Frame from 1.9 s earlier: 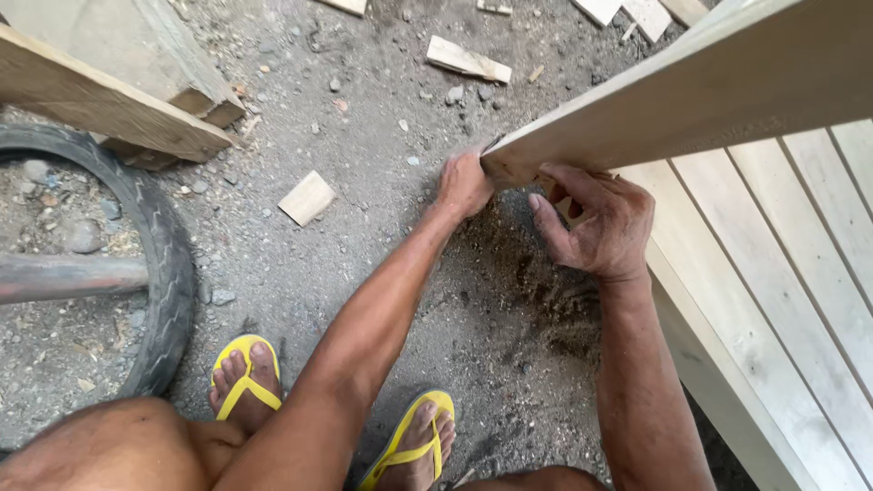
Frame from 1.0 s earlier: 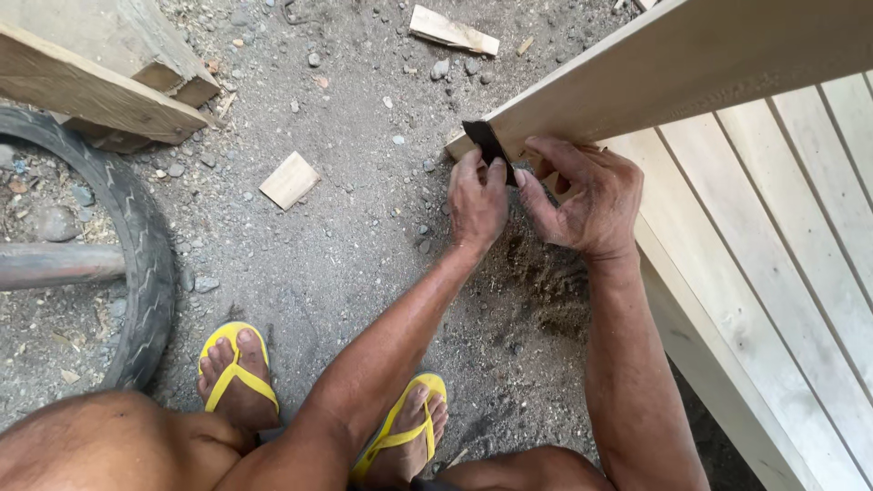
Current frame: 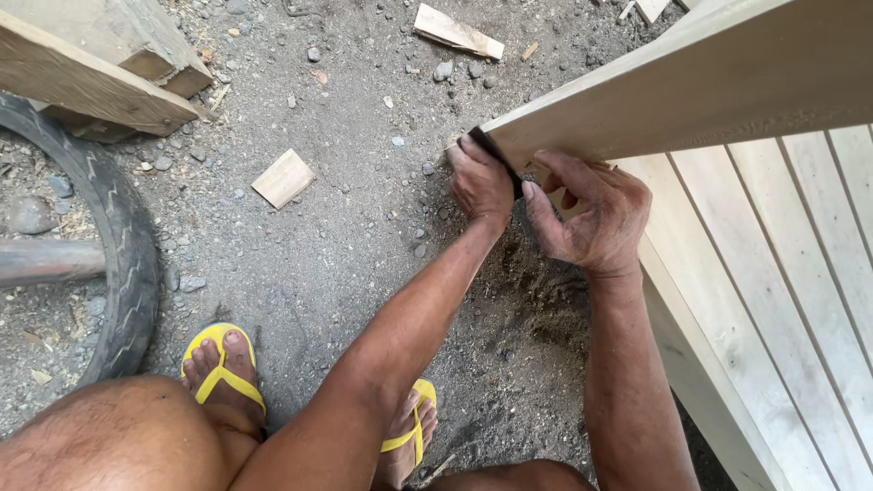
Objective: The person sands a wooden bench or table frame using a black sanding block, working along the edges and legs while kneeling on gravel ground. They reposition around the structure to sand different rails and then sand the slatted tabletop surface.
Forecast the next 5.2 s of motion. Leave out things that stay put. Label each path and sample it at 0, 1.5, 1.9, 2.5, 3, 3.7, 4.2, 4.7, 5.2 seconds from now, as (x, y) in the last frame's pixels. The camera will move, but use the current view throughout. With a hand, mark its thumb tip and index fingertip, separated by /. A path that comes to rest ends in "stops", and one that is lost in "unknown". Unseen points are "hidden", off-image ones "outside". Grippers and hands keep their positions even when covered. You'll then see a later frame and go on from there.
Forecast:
black sanding block: (496, 158) (491, 163) (471, 154) (482, 176) (471, 164) (472, 157) (503, 169) (477, 138) (498, 164)
left hand: (461, 130)/(475, 143) (440, 131)/(459, 142) (443, 142)/(463, 156) (443, 144)/(458, 160) (446, 145)/(466, 164) (436, 132)/(453, 146) (461, 139)/(477, 149) (448, 125)/(465, 139) (454, 128)/(469, 140)

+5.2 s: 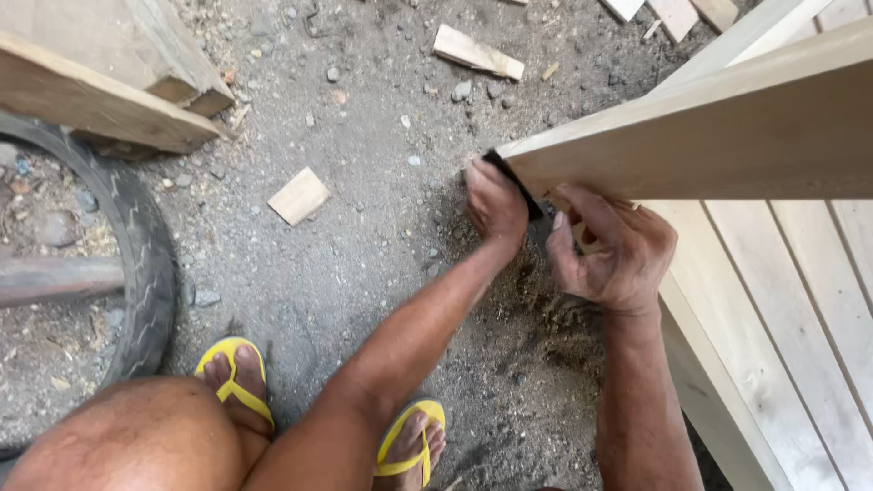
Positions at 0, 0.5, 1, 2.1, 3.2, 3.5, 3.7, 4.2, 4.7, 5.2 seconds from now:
black sanding block: (514, 183) (489, 137) (531, 180) (511, 205) (501, 210) (497, 209) (493, 203) (498, 206) (484, 173) (517, 207)
left hand: (471, 146)/(486, 158) (470, 146)/(485, 161) (492, 138)/(501, 143) (481, 171)/(499, 192) (478, 170)/(474, 177) (474, 176)/(475, 189) (475, 183)/(482, 195) (460, 157)/(471, 178) (458, 152)/(471, 166) (473, 157)/(486, 164)

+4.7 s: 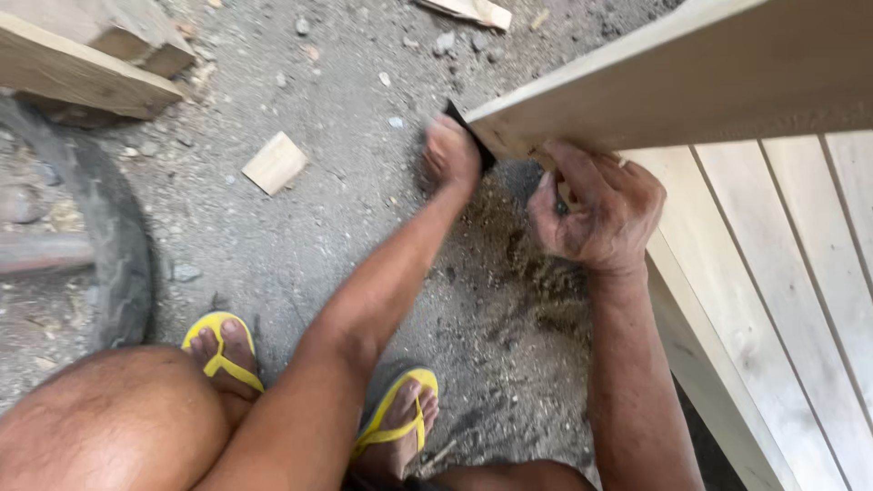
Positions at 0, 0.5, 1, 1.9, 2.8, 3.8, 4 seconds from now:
black sanding block: (472, 136) (507, 171) (479, 120) (505, 163) (472, 148) (529, 120) (602, 101)
left hand: (444, 114)/(459, 129) (460, 119)/(474, 126) (459, 107)/(467, 119) (456, 125)/(468, 129) (445, 128)/(470, 144) (526, 87)/(515, 87) (594, 56)/(582, 52)

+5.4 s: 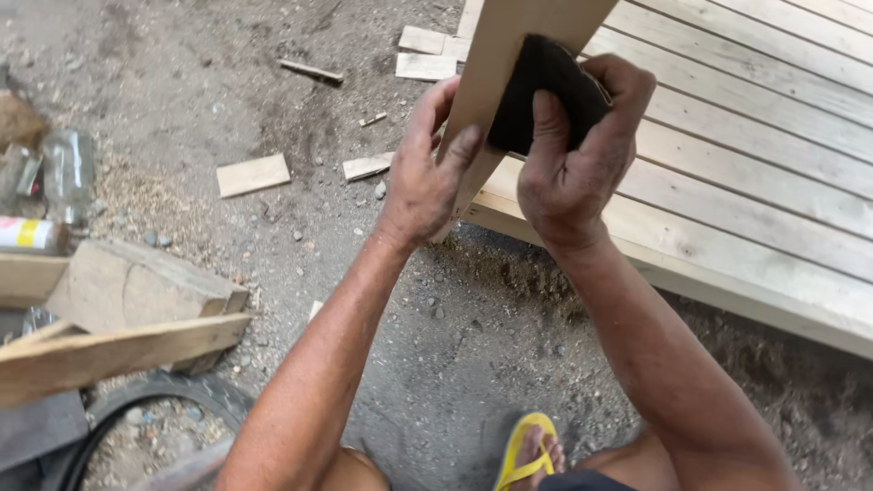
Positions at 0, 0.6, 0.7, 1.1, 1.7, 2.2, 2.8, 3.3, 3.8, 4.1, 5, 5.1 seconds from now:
black sanding block: (546, 95) (503, 159) (500, 169) (509, 160) (488, 187) (489, 190) (502, 172) (517, 146) (509, 159) (518, 148) (496, 154) (549, 95)
left hand: (472, 128)/(452, 80) (464, 116)/(476, 86) (463, 118)/(474, 89) (459, 119)/(471, 89) (461, 120)/(471, 88) (462, 118)/(475, 86) (460, 119)/(475, 86) (460, 118)/(474, 86) (461, 120)/(472, 86) (466, 118)/(477, 85) stops
right hand: (546, 99)/(580, 87) (484, 156)/(526, 157) (485, 160)/(526, 158) (506, 151)/(532, 156) (496, 150)/(532, 150) (489, 154)/(534, 148) (502, 141)/(543, 141) (522, 114)/(563, 115) (508, 126)/(549, 122) (514, 124)/(557, 121) (514, 128)/(546, 110) (557, 86)/(588, 72)

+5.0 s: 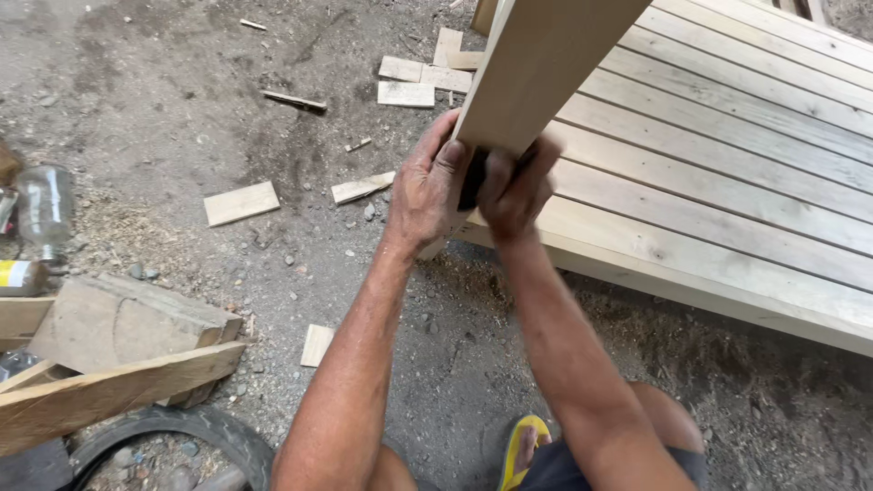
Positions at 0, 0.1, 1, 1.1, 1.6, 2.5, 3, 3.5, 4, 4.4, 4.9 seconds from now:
black sanding block: (484, 175) (531, 121) (472, 214) (465, 241) (447, 201) (500, 108) (456, 150) (471, 105) (495, 32) outside (445, 112)
left hand: (458, 143)/(466, 110) (459, 143)/(464, 109) (443, 151)/(448, 134) (426, 177)/(431, 173) (425, 163)/(434, 189) (466, 74)/(485, 62) (460, 146)/(460, 99) outside (528, 10)/outside outside (465, 118)/(457, 84)
right hand: (500, 151)/(527, 134) (539, 113)/(565, 100) (465, 187)/(493, 179) (462, 221)/(476, 218) (453, 187)/(477, 176) (685, 3)/outside outside outside (639, 2)/outside (651, 7)/outside (641, 9)/outside

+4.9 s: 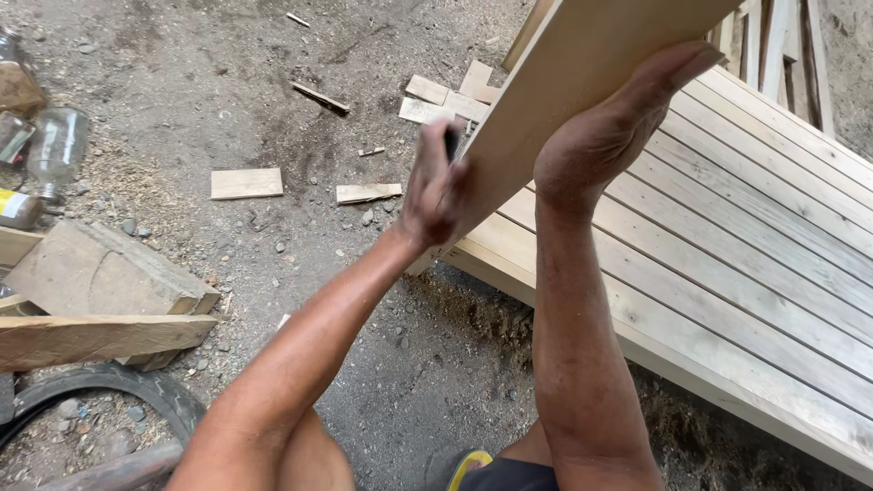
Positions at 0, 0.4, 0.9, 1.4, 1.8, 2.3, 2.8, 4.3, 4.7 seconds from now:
black sanding block: (450, 142) (493, 83) (413, 238) (420, 239) (426, 231) (460, 206) (484, 129) hidden hidden
left hand: (466, 151)/(468, 118) (502, 118)/(488, 64) (426, 233)/(409, 199) (425, 249)/(412, 210) (429, 246)/(422, 206) (457, 226)/(446, 179) (499, 146)/(480, 80) unknown
right hand: (646, 89)/(708, 53) (647, 90)/(708, 73) (719, 99)/(760, 36) (762, 119)/(789, 59) (769, 115)/(783, 58) (776, 107)/(778, 58) (654, 82)/(721, 51) unknown

